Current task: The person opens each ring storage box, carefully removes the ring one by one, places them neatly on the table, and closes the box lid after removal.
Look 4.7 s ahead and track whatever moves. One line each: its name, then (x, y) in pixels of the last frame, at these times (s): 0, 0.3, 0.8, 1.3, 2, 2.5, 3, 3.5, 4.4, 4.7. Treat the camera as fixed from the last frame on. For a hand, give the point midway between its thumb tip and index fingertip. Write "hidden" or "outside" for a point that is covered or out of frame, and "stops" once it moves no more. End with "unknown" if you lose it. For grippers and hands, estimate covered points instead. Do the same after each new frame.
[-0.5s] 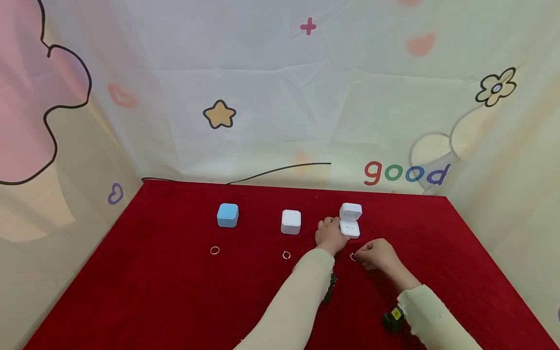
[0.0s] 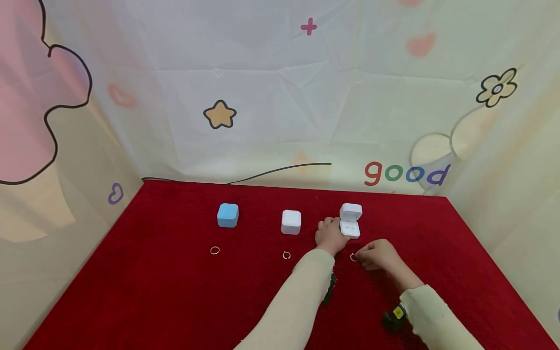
right hand: (355, 252) (355, 250) (357, 243) (363, 230) (366, 219) (366, 215) (362, 208) (357, 206) stops

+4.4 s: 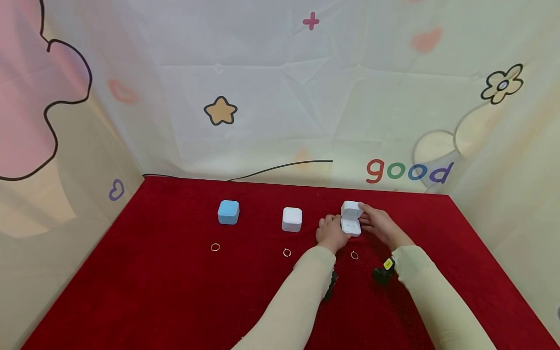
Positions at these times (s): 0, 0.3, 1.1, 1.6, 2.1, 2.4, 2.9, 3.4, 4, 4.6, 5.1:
right hand: (356, 203) (355, 203) (355, 206) (355, 209) (355, 209) (356, 211) (355, 214) (354, 215) stops

